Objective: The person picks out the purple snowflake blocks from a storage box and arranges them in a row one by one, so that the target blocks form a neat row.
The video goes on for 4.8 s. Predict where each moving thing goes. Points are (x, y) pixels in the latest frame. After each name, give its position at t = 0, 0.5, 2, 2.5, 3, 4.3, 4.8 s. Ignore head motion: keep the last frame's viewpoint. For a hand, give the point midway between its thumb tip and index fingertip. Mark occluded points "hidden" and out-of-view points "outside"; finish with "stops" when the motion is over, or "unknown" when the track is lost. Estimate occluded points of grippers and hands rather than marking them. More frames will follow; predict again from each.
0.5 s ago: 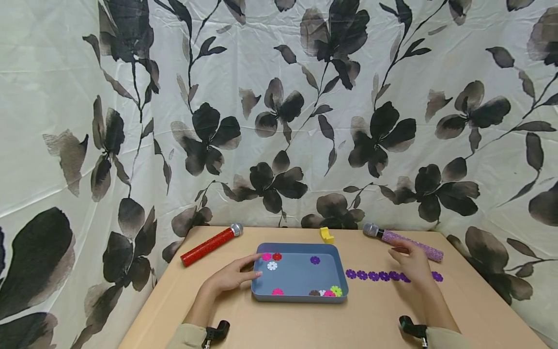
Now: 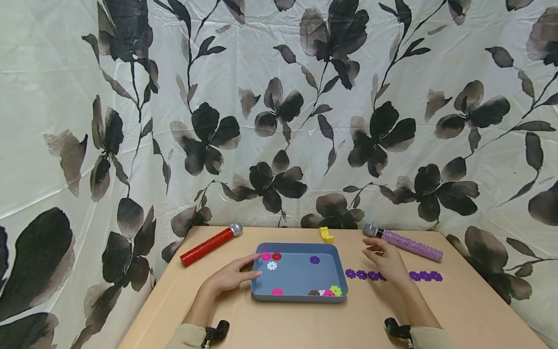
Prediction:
purple snowflake block: (315, 260) (315, 260) (315, 260) (315, 260) (316, 267) (318, 270) (342, 256)
right hand: (364, 246) (341, 251) (315, 256) (312, 262) (312, 270) (314, 272) (342, 259)

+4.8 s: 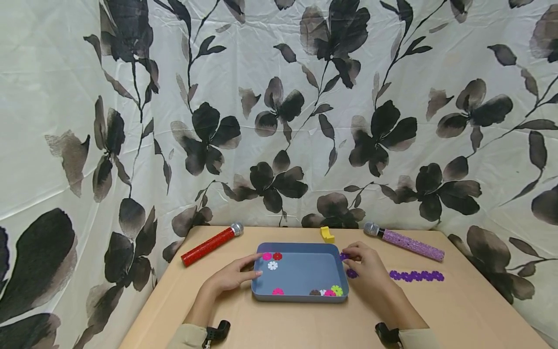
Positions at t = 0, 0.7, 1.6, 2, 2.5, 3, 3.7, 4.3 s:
purple snowflake block: (344, 256) (381, 252) (417, 258) (438, 264) (446, 270) (448, 273) (449, 275) hidden
right hand: (344, 258) (383, 252) (422, 259) (444, 264) (451, 270) (455, 274) (456, 275) (449, 262)

